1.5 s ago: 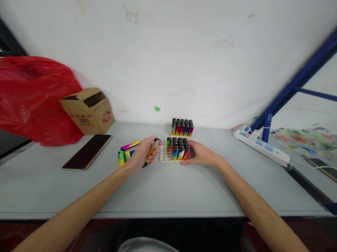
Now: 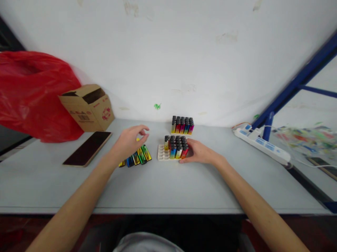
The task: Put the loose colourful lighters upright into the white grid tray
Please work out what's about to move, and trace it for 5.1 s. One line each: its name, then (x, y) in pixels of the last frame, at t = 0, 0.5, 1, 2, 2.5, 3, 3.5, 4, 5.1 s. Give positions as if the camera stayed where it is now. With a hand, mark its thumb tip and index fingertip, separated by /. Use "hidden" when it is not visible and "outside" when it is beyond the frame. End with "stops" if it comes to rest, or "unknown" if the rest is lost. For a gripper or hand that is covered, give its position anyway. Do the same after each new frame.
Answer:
green-yellow lighter: (146, 152) (147, 152) (142, 127) (151, 144) (149, 144) (150, 142) (158, 145) (167, 148) (167, 147)
left hand: (149, 136)/(151, 133) (151, 161)/(151, 145) (148, 131)/(146, 122) (161, 140)/(160, 138) (156, 143)/(148, 149) (159, 141)/(149, 148) (161, 140)/(162, 144) (167, 147)/(170, 145) (138, 150)/(137, 137)

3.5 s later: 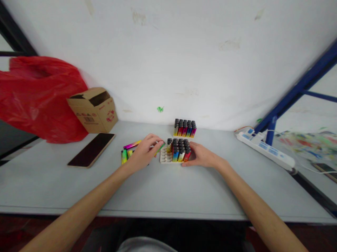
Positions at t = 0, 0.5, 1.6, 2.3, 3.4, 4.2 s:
green-yellow lighter: (161, 147) (169, 150) stops
blue-yellow lighter: (138, 159) (138, 159) (138, 159) (146, 149) (153, 136) (154, 139)
left hand: (164, 143)/(164, 147) (170, 150)/(172, 148) (140, 152)/(140, 139) (151, 153)/(148, 140) (148, 129)/(161, 137) (154, 138)/(161, 132)

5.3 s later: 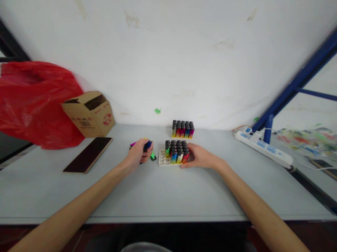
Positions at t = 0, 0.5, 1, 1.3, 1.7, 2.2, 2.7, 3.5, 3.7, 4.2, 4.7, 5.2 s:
blue-yellow lighter: (147, 146) (153, 146) (166, 152) (167, 153) (168, 154) (168, 154) (168, 154) (168, 154) (168, 154) (168, 154) hidden hidden
green-yellow lighter: (153, 156) (153, 156) (153, 156) (153, 156) (153, 156) (151, 153) (151, 147) (151, 149) (152, 148) (164, 155) (168, 158) (168, 157)
left hand: (152, 141)/(148, 151) (159, 143)/(158, 146) (168, 155)/(170, 151) (169, 156)/(170, 151) (151, 141)/(150, 140) (152, 159)/(154, 146) (152, 149)/(154, 148) (155, 144)/(152, 153) (155, 140)/(157, 149) (166, 158)/(168, 154) (168, 159)/(170, 154) (168, 160)/(169, 155)

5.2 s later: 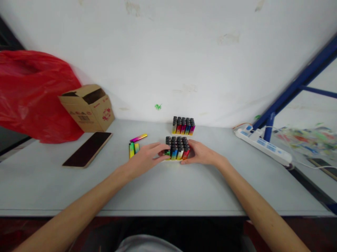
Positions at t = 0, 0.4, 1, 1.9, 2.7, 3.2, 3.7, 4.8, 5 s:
magenta-yellow lighter: (138, 138) (137, 135) (134, 132) (151, 145) (157, 143) (161, 145) (162, 142) stops
blue-yellow lighter: (137, 148) (137, 148) (137, 148) (137, 148) (137, 148) (137, 148) (137, 148) (145, 142) (146, 141)
left hand: (169, 156)/(170, 150) (159, 144)/(159, 136) (138, 134)/(135, 132) (155, 140)/(151, 150) (160, 140)/(161, 142) (162, 143)/(164, 141) (147, 141)/(148, 134) (149, 131)/(146, 146) (149, 131)/(148, 146)

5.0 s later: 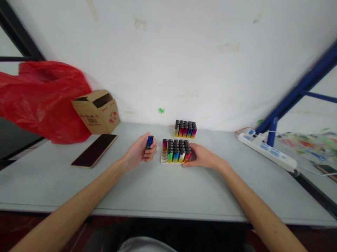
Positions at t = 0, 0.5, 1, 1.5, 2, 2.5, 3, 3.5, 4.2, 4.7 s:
blue-yellow lighter: (150, 143) (151, 145) (150, 145) (161, 146) (164, 148) stops
green-yellow lighter: (135, 151) (135, 151) (135, 151) (135, 151) (135, 151) (135, 151) (135, 153) (151, 140) (147, 145) (153, 146)
left hand: (152, 133)/(151, 148) (154, 135)/(155, 149) (155, 139)/(152, 150) (163, 145)/(164, 145) (165, 148)/(167, 146) (145, 142)/(147, 141) (142, 149)/(139, 143) (159, 142)/(158, 144) (152, 139)/(147, 150) (159, 140)/(157, 144)

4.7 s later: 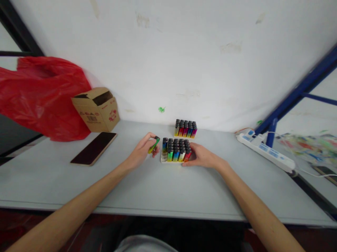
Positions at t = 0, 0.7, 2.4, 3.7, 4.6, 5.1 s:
white grid tray: (176, 155) (176, 155) (185, 140) (174, 150) (193, 142) (194, 143)
full tray of lighters: (186, 129) (186, 129) (186, 129) (181, 128) (160, 141) (159, 144)
green-yellow lighter: (170, 155) (170, 155) (180, 138) (170, 151) (189, 141) (190, 142)
green-yellow lighter: (154, 144) (164, 149) (177, 134) (164, 144) (184, 136) (184, 137)
left hand: (159, 139)/(158, 143) (165, 148)/(165, 145) (187, 147)/(182, 123) (181, 123)/(180, 126) (170, 137)/(164, 130) (168, 144)/(164, 129)

